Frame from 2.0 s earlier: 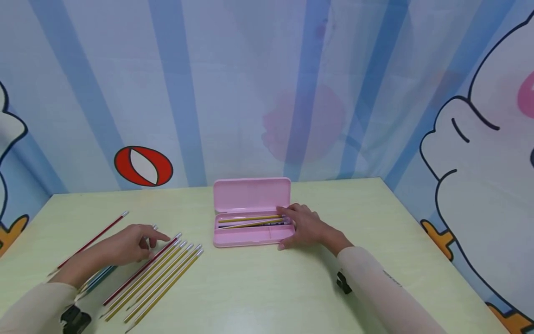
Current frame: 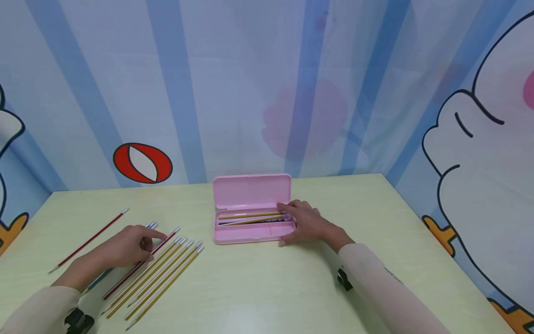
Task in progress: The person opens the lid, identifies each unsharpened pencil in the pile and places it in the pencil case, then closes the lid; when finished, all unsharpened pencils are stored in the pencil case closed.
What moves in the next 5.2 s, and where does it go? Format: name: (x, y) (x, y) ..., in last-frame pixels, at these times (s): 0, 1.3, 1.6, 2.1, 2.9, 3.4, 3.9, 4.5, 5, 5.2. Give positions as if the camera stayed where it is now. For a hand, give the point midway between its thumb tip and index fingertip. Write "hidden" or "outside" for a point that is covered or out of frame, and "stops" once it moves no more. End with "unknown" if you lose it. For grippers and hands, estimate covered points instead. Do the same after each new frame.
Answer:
red unsharpened pencil: (142, 263) (140, 261) (143, 253) (155, 246) (193, 235) (214, 230) (230, 225) (246, 220) (252, 219) (252, 219)
left hand: (170, 243) (169, 240) (173, 233) (184, 227) (215, 223) (233, 219) (246, 215) (260, 214) stops

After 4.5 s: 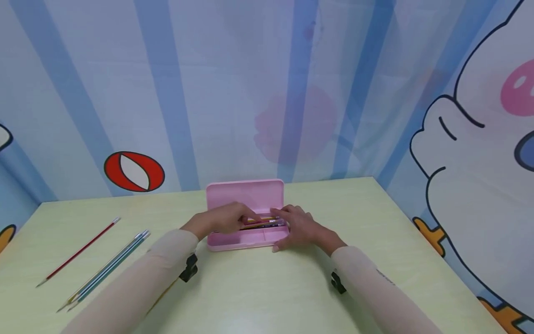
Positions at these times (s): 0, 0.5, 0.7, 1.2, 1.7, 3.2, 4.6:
left hand: (254, 219) (258, 218) (257, 218) (258, 218) (256, 217) (217, 220) (185, 238)

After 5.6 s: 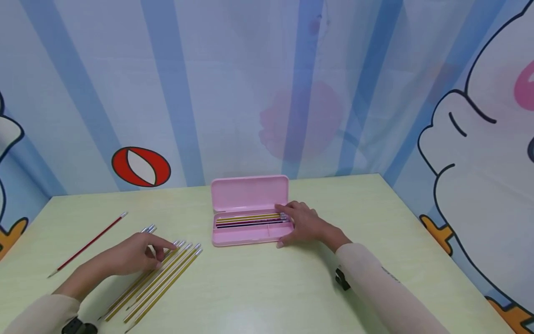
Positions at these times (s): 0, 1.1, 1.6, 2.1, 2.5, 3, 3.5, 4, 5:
yellow unsharpened pencil: (146, 281) (146, 281) (146, 281) (146, 281) (146, 281) (145, 280) (146, 278) (144, 277) (157, 259)
yellow sharpened pencil: (139, 279) (137, 278) (136, 279) (134, 276) (134, 274) stops
left hand: (177, 252) (174, 258) (173, 257) (170, 259) (172, 261) (173, 262) (173, 260) (172, 259) (181, 243)

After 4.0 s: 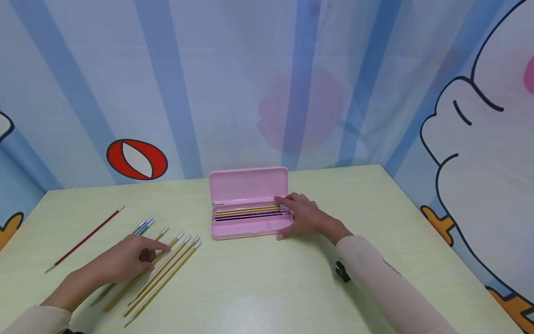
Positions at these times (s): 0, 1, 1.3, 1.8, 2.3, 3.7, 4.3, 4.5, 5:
yellow unsharpened pencil: (143, 272) (156, 254) (167, 246) (191, 235) (211, 227) (241, 214) (248, 212) stops
left hand: (171, 254) (179, 237) (188, 232) (210, 222) (226, 217) (248, 209) (256, 208) stops

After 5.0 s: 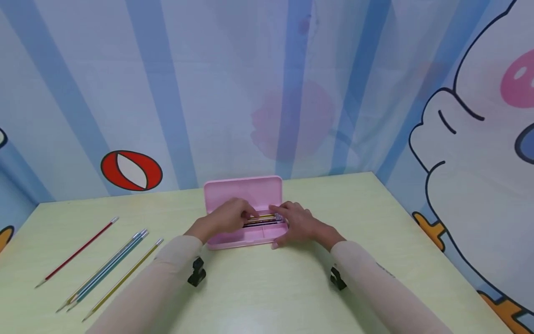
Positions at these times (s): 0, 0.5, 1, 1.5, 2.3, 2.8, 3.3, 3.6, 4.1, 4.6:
yellow sharpened pencil: (153, 283) (153, 283) (153, 283) (153, 283) (153, 283) (153, 283) (153, 283) (153, 283) (143, 281) (142, 281)
left hand: (253, 215) (255, 216) (254, 215) (238, 214) (211, 229) (196, 242) (188, 253) (186, 258) (177, 262) (176, 264)

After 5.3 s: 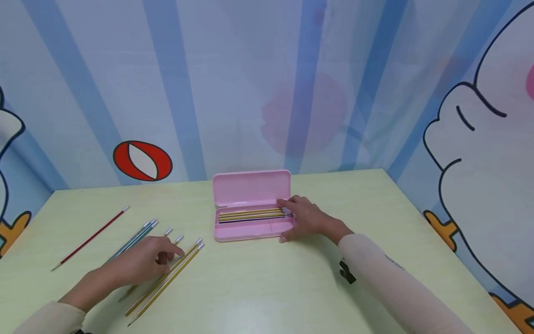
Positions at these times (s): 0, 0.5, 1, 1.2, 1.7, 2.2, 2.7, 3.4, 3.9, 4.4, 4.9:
yellow unsharpened pencil: (164, 276) (163, 276) (161, 274) (161, 274) (160, 273) (159, 267) (165, 260) (189, 249) (214, 235) (228, 224) (237, 219)
left hand: (184, 257) (187, 259) (185, 258) (183, 258) (183, 256) (183, 250) (187, 242) (208, 234) (227, 223) (238, 219) (245, 214)

